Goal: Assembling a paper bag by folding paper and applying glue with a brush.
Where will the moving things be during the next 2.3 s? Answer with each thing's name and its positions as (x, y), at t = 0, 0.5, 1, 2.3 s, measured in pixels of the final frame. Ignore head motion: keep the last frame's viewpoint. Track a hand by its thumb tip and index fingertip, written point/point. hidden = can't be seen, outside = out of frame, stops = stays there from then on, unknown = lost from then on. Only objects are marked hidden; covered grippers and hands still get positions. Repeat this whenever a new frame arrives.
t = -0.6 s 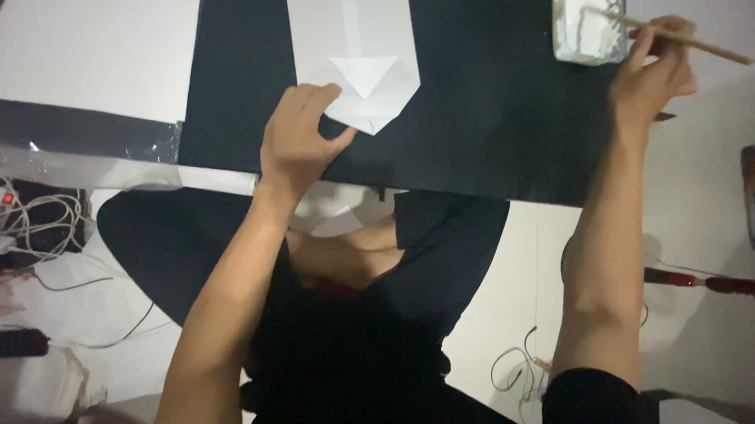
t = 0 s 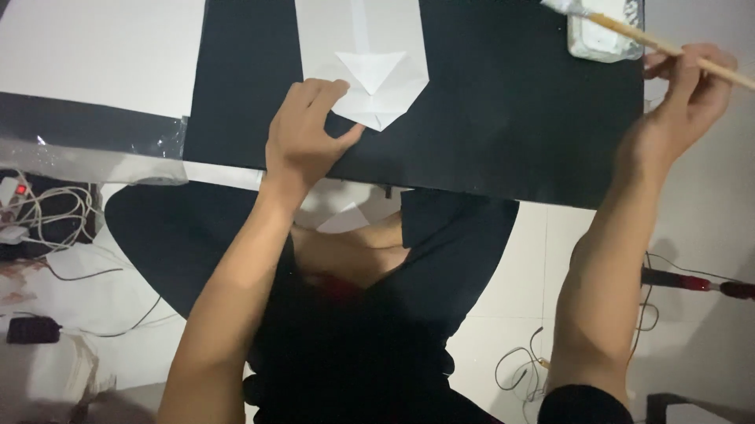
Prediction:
wooden-handled glue brush: (661, 46) (560, 109) (544, 118) (545, 149)
left hand: (352, 121)/(345, 86) (361, 120)/(349, 85) (371, 116)/(351, 85) (368, 118)/(353, 86)
right hand: (690, 54)/(681, 53) (548, 103)/(551, 98) (508, 117)/(513, 108) (515, 146)/(521, 138)

